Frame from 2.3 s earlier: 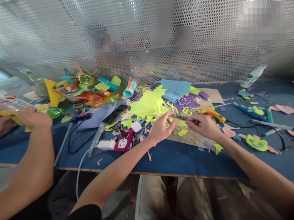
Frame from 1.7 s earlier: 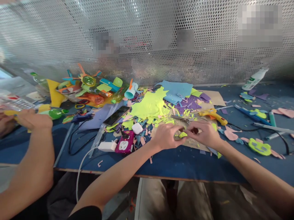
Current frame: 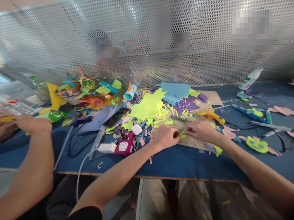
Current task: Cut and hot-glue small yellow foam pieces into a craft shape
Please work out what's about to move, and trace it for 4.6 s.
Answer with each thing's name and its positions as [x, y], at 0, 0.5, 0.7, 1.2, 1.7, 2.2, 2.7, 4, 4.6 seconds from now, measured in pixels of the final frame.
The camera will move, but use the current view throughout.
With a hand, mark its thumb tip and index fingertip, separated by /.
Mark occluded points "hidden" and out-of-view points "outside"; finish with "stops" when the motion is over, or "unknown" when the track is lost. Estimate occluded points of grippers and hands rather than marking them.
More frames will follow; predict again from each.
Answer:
small yellow foam piece: [182, 135] [183, 134] [184, 135] [182, 130] [182, 129] [182, 127] [182, 128] [177, 123] [176, 123]
left hand: [181, 136]/[177, 138] [184, 138]/[179, 134] [185, 138]/[180, 136] [185, 133]/[182, 129] [182, 131]/[181, 128] [182, 130]/[181, 127] [183, 131]/[181, 128] [179, 126]/[178, 124] [177, 124]/[176, 123]
right hand: [185, 134]/[190, 133] [191, 124]/[194, 127] [189, 129]/[191, 129] [187, 132]/[185, 131] [188, 130]/[185, 129] [188, 130]/[186, 126] [187, 129]/[186, 127] [192, 127]/[191, 120] [195, 127]/[196, 123]

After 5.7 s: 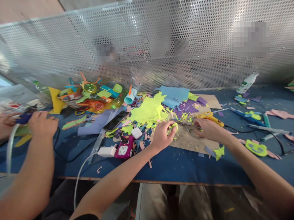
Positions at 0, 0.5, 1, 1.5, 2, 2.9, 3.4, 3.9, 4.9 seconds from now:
metal scissors: [186, 124] [186, 124] [186, 124] [186, 124] [187, 125] [188, 130] [185, 131] [185, 132] [196, 124]
left hand: [177, 128]/[176, 126] [177, 128]/[176, 127] [177, 128]/[177, 127] [177, 128]/[176, 127] [172, 125]/[173, 124] [175, 130]/[176, 131] [177, 134]/[178, 133] [177, 134]/[178, 134] [175, 128]/[179, 117]
right hand: [194, 131]/[196, 127] [194, 131]/[195, 126] [192, 131]/[187, 124] [193, 131]/[190, 125] [196, 133]/[196, 128] [189, 134]/[195, 127] [187, 134]/[194, 129] [186, 135]/[195, 131] [189, 126]/[195, 125]

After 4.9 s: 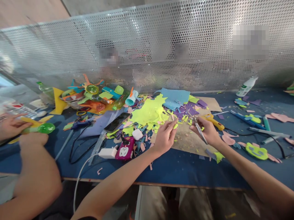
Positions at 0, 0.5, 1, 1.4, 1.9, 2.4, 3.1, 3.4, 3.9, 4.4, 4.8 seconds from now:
small yellow foam piece: [175, 126] [182, 127] [179, 130] [173, 124] [173, 126] [173, 126] [172, 124] [173, 124] [173, 126] [174, 118] [176, 120]
metal scissors: [197, 126] [194, 124] [192, 129] [189, 134] [188, 135] [188, 135] [192, 132] [190, 131] [188, 131] [187, 113] [188, 112]
left hand: [176, 130]/[180, 119] [184, 137]/[185, 123] [182, 133]/[182, 136] [175, 127]/[176, 131] [176, 128]/[177, 134] [176, 128]/[178, 134] [173, 126]/[175, 129] [175, 125]/[175, 127] [176, 127]/[174, 125] [173, 116]/[173, 116] [178, 121]/[178, 119]
right hand: [189, 128]/[196, 127] [184, 131]/[189, 128] [185, 132]/[191, 132] [183, 139]/[191, 138] [184, 141]/[190, 140] [183, 140]/[190, 142] [184, 134]/[193, 135] [184, 134]/[192, 135] [180, 131]/[190, 133] [180, 117]/[181, 116] [179, 122]/[182, 117]

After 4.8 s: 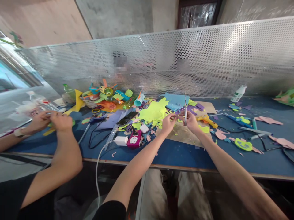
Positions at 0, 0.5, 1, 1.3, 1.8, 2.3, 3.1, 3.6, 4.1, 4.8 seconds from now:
small yellow foam piece: [176, 116] [177, 117] [177, 116] [178, 118] [177, 115] [171, 111] [172, 112] [173, 112] [174, 113] [175, 113]
metal scissors: [186, 110] [186, 111] [186, 110] [187, 110] [190, 109] [186, 119] [186, 121] [190, 116] [190, 121] [190, 120]
left hand: [178, 117]/[178, 116] [180, 119]/[178, 117] [179, 118]/[178, 118] [181, 119]/[179, 120] [178, 115]/[178, 119] [173, 112]/[173, 117] [175, 114]/[174, 117] stops
right hand: [179, 117]/[181, 114] [180, 118]/[183, 114] [180, 117]/[184, 114] [181, 116]/[184, 114] [184, 114]/[186, 114] [187, 124]/[185, 124] [188, 125]/[186, 126] [191, 121]/[191, 123] [189, 125]/[188, 126] [185, 124]/[192, 125]

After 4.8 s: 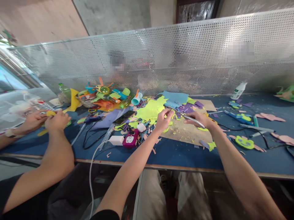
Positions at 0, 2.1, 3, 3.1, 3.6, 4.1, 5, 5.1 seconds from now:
small yellow foam piece: [173, 111] [168, 108] [166, 107] [166, 107] [170, 107] [171, 108] [167, 106] [169, 107]
metal scissors: [188, 118] hidden [184, 118] [184, 119] [183, 118] [183, 119] [183, 113] [186, 109]
left hand: [174, 112]/[173, 116] [171, 109]/[169, 115] [168, 107]/[167, 110] [167, 107]/[166, 111] [172, 109]/[172, 113] [172, 109]/[173, 114] [168, 107]/[169, 113] [171, 108]/[171, 113]

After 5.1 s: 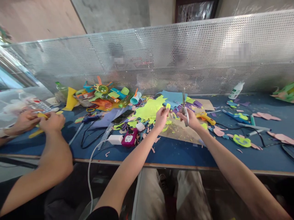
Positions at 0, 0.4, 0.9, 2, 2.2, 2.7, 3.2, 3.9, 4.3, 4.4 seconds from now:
small yellow foam piece: [168, 106] [175, 110] [176, 110] [170, 105] [167, 104] [167, 104] [169, 104] [168, 105] [167, 105] [165, 105]
metal scissors: [185, 108] [191, 104] [192, 103] [183, 110] [182, 115] [182, 118] stops
left hand: [170, 108]/[170, 112] [176, 113]/[176, 115] [177, 112]/[177, 115] [171, 107]/[171, 110] [169, 106]/[170, 109] [169, 107]/[170, 112] [171, 108]/[171, 113] [171, 109]/[171, 115] [170, 108]/[170, 114] [168, 108]/[168, 114]
right hand: [178, 113]/[182, 114] [178, 113]/[183, 112] [178, 113]/[184, 113] [179, 112]/[182, 116] [178, 116]/[184, 116] [176, 120]/[182, 122] [175, 121]/[180, 122] [175, 120]/[181, 123] stops

